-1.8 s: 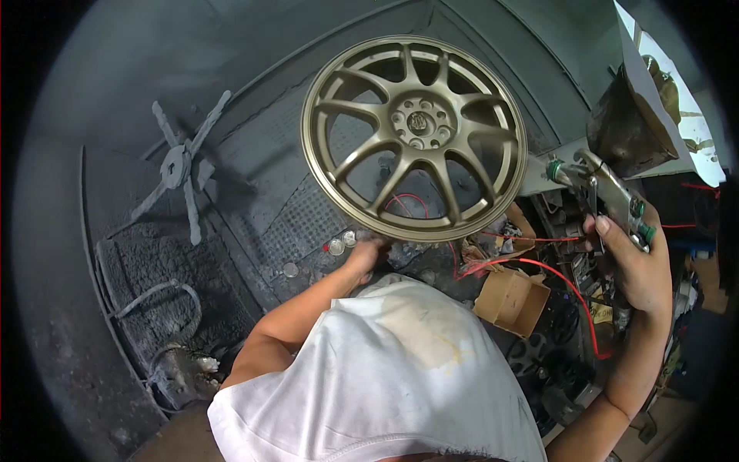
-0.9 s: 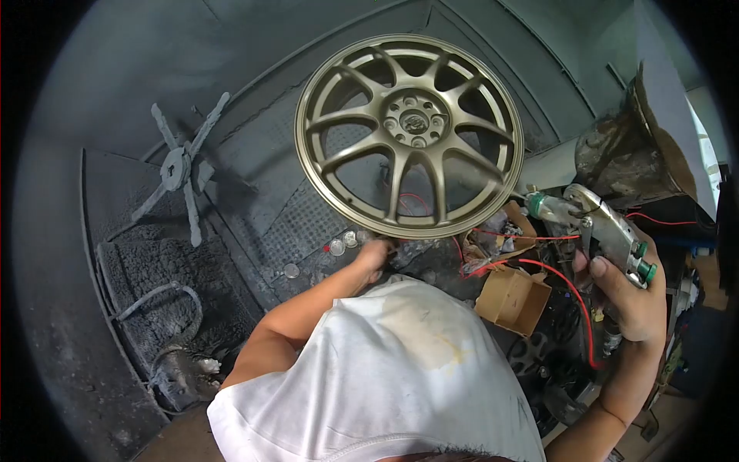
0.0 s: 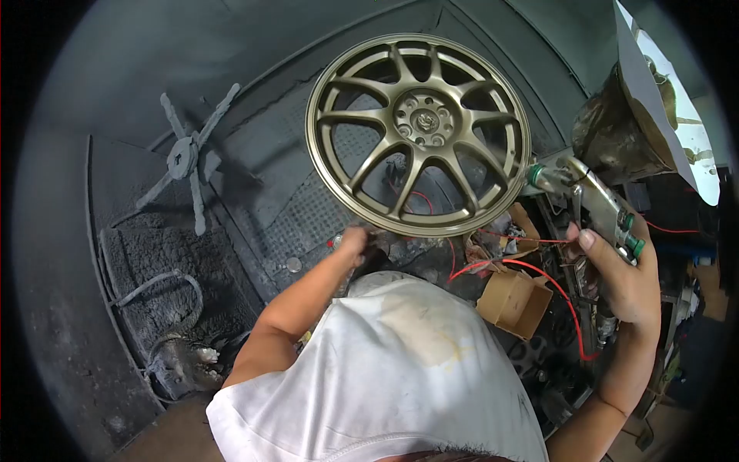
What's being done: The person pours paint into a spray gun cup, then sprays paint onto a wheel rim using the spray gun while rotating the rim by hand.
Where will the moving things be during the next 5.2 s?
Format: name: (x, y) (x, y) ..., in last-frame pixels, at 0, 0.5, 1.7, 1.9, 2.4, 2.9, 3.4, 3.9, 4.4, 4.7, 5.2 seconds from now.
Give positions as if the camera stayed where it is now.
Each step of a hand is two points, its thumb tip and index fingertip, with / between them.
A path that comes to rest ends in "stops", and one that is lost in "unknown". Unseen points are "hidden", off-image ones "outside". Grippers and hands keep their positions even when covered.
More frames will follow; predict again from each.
bronze alloy wheel rim: (421, 126) (422, 125) (420, 124) (418, 123) (413, 123) (410, 124) (412, 124) (404, 124) (399, 127) stops
paint spray gun with cup and paper filter: (600, 191) (599, 191) (603, 161) (620, 215) (639, 245) (632, 283) (635, 267) (617, 295) (609, 321) (611, 313) (594, 348)
left hand: (369, 231)/(372, 220) (387, 230)/(394, 226) (390, 231)/(393, 225) (367, 216)/(366, 209) (377, 216)/(388, 215) (329, 180)/(343, 183) (358, 212)/(381, 218) (303, 170)/(320, 168) (333, 207)/(355, 214) (292, 167)/(311, 165) (346, 222)/(367, 227)
right hand: (585, 235)/(591, 199) (587, 237)/(592, 204) (587, 208)/(584, 187) (605, 262)/(601, 230) (623, 265)/(622, 241) (614, 311)/(614, 279) (613, 291)/(617, 262) (596, 321)/(608, 282) (585, 351)/(598, 308) (592, 336)/(606, 302) (566, 380)/(585, 333)

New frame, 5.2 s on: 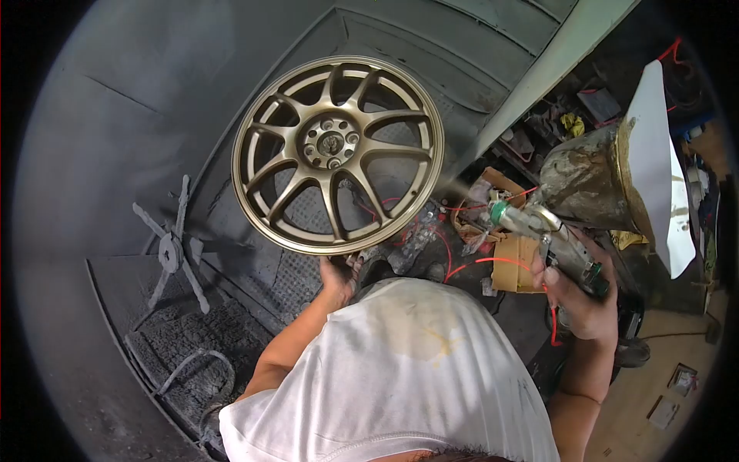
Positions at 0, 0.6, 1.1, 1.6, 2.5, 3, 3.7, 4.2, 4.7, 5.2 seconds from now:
paint spray gun with cup and paper filter: (562, 232) (582, 245) (569, 222) (545, 261) (543, 255) (551, 263) (541, 263) (563, 228) (541, 256) (457, 239)
left hand: (325, 244)/(344, 241) (279, 230)/(294, 226) (287, 235)/(301, 229) (323, 247)/(333, 245) (358, 253)/(365, 247) (326, 238)/(334, 236) (339, 241)/(347, 237) (360, 254)/(366, 249) (321, 248)/(326, 242) (355, 252)/(358, 242)
right hand: (547, 273)/(548, 225) (571, 297)/(566, 249) (569, 259)/(561, 237) (544, 305)/(530, 262) (540, 288)/(536, 252) (551, 291)/(545, 258) (540, 299)/(534, 263) (553, 268)/(552, 237) (538, 296)/(532, 256) (460, 275)/(446, 244)

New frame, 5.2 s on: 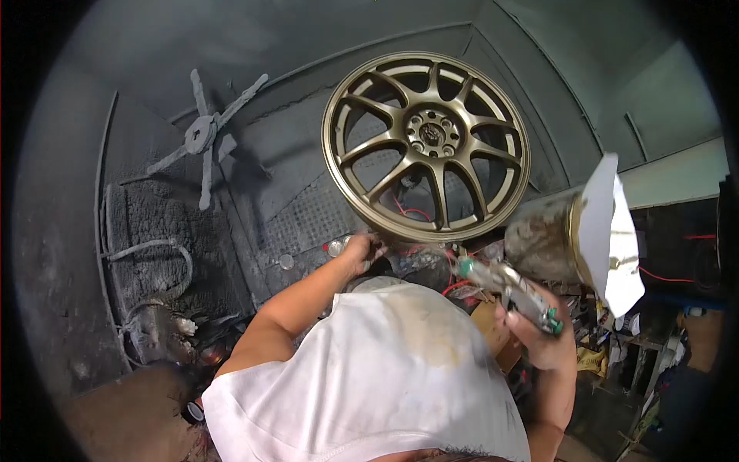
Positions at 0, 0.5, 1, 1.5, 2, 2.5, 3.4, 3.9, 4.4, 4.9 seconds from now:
paint spray gun with cup and paper filter: (517, 284) (562, 90) (543, 87) (540, 70) (510, 64) (550, 82) (513, 83) (511, 118) (542, 110) (532, 99)
left hand: (378, 239)/(385, 232) (336, 176)/(342, 171) (345, 188)/(352, 183) (366, 226)/(371, 222) (355, 199)/(361, 193) (376, 238)/(381, 233) (386, 239)/(392, 240) (369, 208)/(376, 206) (361, 217)/(367, 216) (380, 224)/(382, 223)
right hand: (508, 315)/(502, 282) (548, 119)/(542, 117) (528, 112)/(532, 114) (530, 96)/(531, 101) (509, 93)/(508, 95) (543, 102)/(543, 108) (502, 110)/(525, 103) (506, 156)/(503, 150) (531, 134)/(555, 126) (527, 129)/(543, 127)

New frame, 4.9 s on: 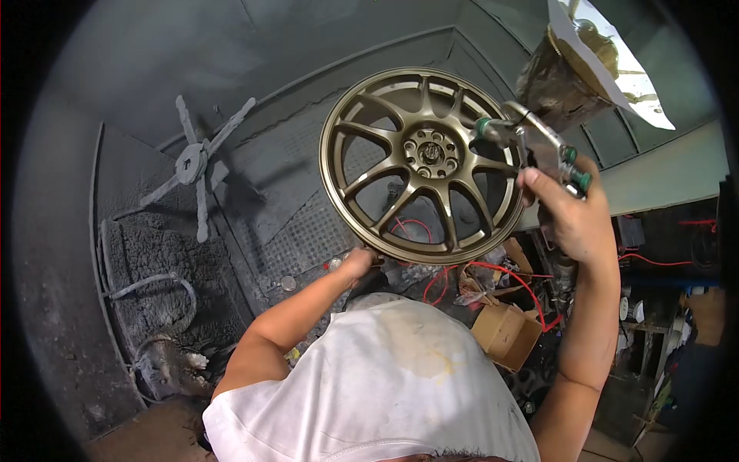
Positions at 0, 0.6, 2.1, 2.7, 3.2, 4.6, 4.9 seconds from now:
bronze alloy wheel rim: (428, 157) (427, 158) (421, 159) (426, 157) (428, 158) (414, 155) (413, 153)
paint spray gun with cup and paper filter: (536, 133) (519, 171) (624, 272) (555, 316) (575, 191) (620, 282) (573, 320)
left hand: (380, 249)/(382, 247) (365, 230)/(372, 231) (441, 293)/(449, 288) (401, 267)/(404, 260) (383, 260)/(383, 247) (375, 252)/(402, 255) (397, 253)/(419, 257)
right hand: (531, 170)/(546, 159) (515, 217)/(514, 196) (611, 295)/(615, 277) (546, 357)/(541, 319) (551, 226)/(551, 204) (603, 296)/(599, 291) (561, 345)/(559, 320)

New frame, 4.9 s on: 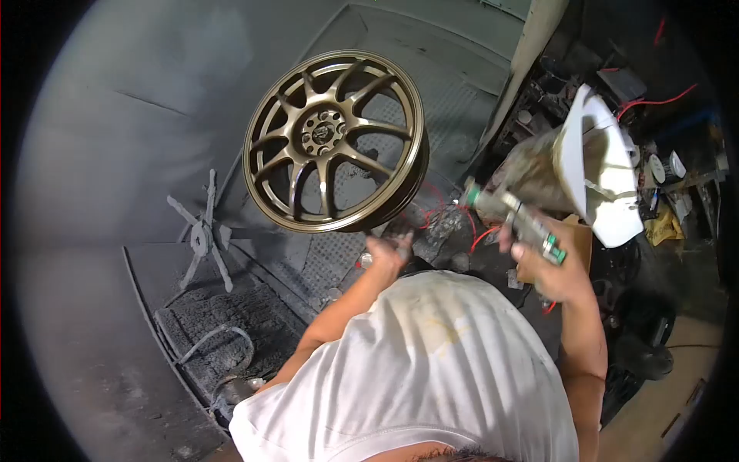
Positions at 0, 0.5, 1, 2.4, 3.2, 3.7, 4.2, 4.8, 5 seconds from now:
bronze alloy wheel rim: (329, 137) (326, 139) (333, 139) (342, 135) stops
paint spray gun with cup and paper filter: (522, 210) (574, 227) (569, 220) (509, 161) (481, 156) (383, 135) (425, 136) (455, 204) (493, 153)
left hand: (362, 226)/(392, 219) (266, 207)/(279, 195) (285, 202)/(298, 194) (368, 238)/(371, 233) (342, 230)/(348, 225) (330, 228)/(334, 224) (319, 222)/(325, 219) (378, 250)/(384, 248) (312, 219)/(318, 216)
right hand: (514, 249)/(508, 217) (567, 253)/(565, 222) (558, 252)/(559, 217) (503, 216)/(527, 168) (470, 223)/(502, 167) (373, 197)/(401, 146) (420, 185)/(441, 135) (438, 255)/(461, 219) (477, 213)/(494, 176)

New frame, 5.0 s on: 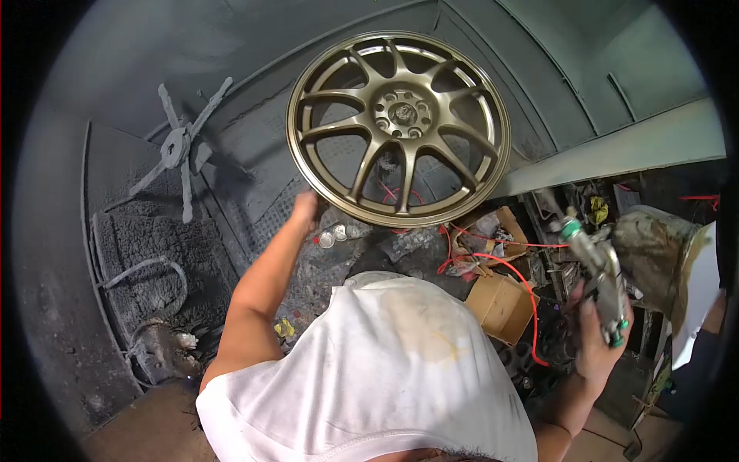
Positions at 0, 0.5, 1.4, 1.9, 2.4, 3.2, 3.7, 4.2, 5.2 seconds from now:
paint spray gun with cup and paper filter: (608, 266) (583, 301) (535, 295) (582, 202) (491, 283) (545, 237) (560, 202) (513, 298) (552, 265)
left hand: (322, 187)/(330, 186) (425, 262)/(432, 260) (368, 235)/(367, 225) (373, 238)/(377, 227) (365, 244)/(369, 237) (335, 184)/(342, 187) (378, 239)/(385, 237) (360, 212)/(368, 214) (371, 231)/(376, 225)
right hand: (585, 303)/(591, 275) (556, 337)/(559, 313) (526, 328)/(529, 296) (562, 232)/(569, 213) (482, 319)/(483, 282) (524, 275)/(529, 228) (534, 242)/(544, 209) (509, 333)/(514, 299) (537, 305)/(531, 287)

